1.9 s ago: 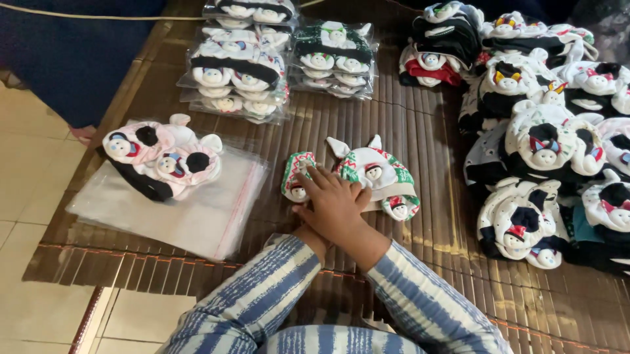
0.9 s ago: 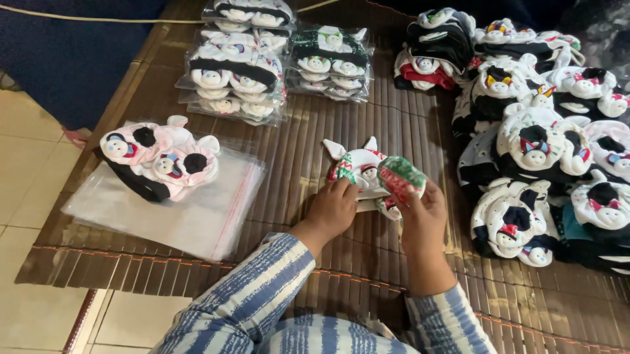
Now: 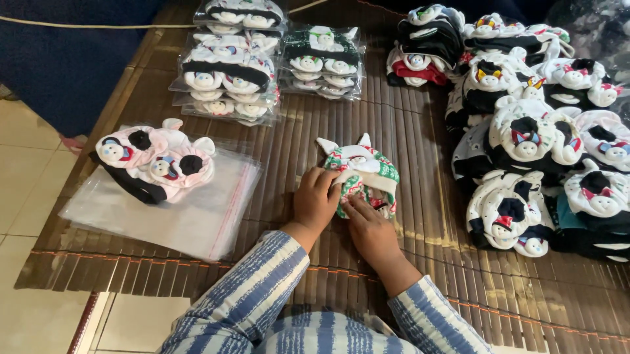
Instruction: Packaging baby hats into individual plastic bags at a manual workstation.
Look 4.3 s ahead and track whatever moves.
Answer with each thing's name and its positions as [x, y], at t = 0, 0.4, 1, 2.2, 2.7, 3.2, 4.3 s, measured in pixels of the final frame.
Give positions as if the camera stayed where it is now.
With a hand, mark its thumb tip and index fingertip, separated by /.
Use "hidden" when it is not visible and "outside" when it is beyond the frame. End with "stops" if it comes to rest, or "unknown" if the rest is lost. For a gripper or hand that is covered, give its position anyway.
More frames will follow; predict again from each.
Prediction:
red and green patterned baby bootie: [382, 204] [382, 204] hidden [370, 209] stops
left hand: [340, 184]/[339, 174] [342, 184]/[341, 179] [336, 195]/[331, 169] [333, 192]/[331, 181] [336, 204]/[330, 173] [329, 197]/[333, 177] [332, 192]/[337, 180]
right hand: [353, 217]/[342, 203] [349, 213]/[343, 198] [373, 209]/[372, 191] [387, 202]/[397, 200] [386, 207]/[393, 196] [390, 204]/[392, 199] [382, 206]/[387, 195]

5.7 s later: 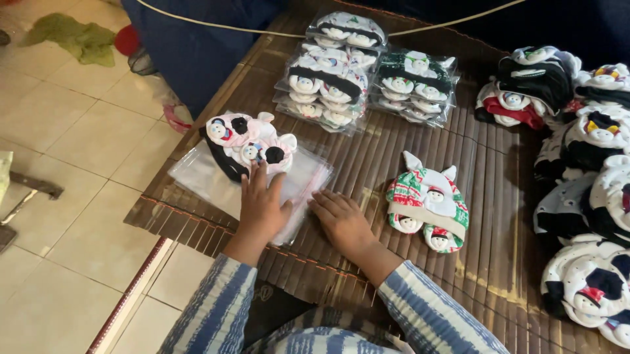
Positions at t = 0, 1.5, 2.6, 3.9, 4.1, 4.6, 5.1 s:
red, green and white baby hat with ears: [428, 200] [428, 200] [466, 217] [477, 214] [476, 211] [465, 211] [480, 217]
red and green patterned baby bootie: [406, 222] hidden [435, 249] hidden hidden hidden hidden
red and green patterned baby bootie: [441, 239] hidden [475, 257] hidden hidden hidden hidden
clear plastic bag: [254, 191] [358, 211] [374, 214] [378, 211] [378, 211] [378, 211] [372, 220]
left hand: [290, 202]/[283, 173] [327, 215]/[322, 190] [369, 229]/[376, 197] [468, 241]/[466, 235] [459, 234]/[463, 227] [438, 237]/[448, 215] [349, 275]/[355, 244]
right hand: [318, 214]/[311, 203] [402, 249]/[397, 237] [485, 237]/[494, 226] [472, 233]/[501, 211] [466, 239]/[485, 216] [451, 236]/[478, 213] [482, 234]/[504, 216]

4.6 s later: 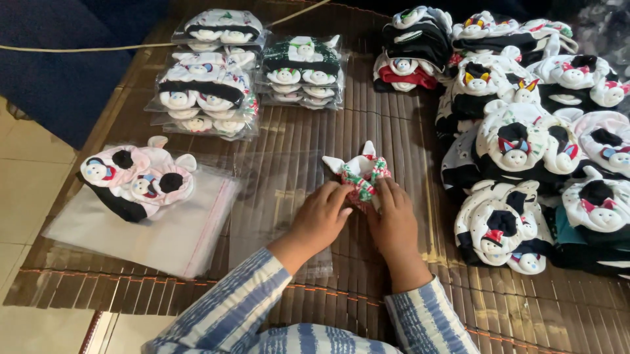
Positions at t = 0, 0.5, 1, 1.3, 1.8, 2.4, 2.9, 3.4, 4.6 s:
red, green and white baby hat with ears: [363, 180] [379, 182] [400, 181] [400, 181] [402, 182] [414, 181] [368, 256] [383, 237] [362, 211]
clear plastic bag: [282, 206] [282, 212] [300, 196] [311, 197] [315, 183] [323, 169] [328, 167] [330, 167] [337, 177]
left hand: [349, 211]/[352, 187] [270, 275]/[270, 241] [288, 252]/[287, 239] [281, 249]/[292, 239] [287, 225]/[295, 213] [309, 221]/[312, 207] [320, 218]/[320, 201] [326, 217]/[333, 202] [353, 220]/[359, 203]
right hand: [364, 206]/[379, 177] [387, 197]/[402, 175] [408, 191]/[427, 171] [406, 189]/[427, 170] [407, 189]/[427, 169] [420, 199]/[446, 172] [402, 277]/[396, 237] [404, 255]/[410, 223] [371, 241]/[391, 213]

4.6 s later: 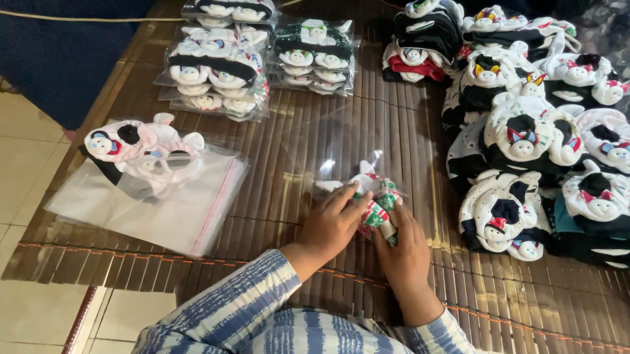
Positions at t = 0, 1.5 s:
red, green and white baby hat with ears: [372, 200] [355, 172]
right hand: [376, 231]/[399, 203] [349, 237]/[359, 206]

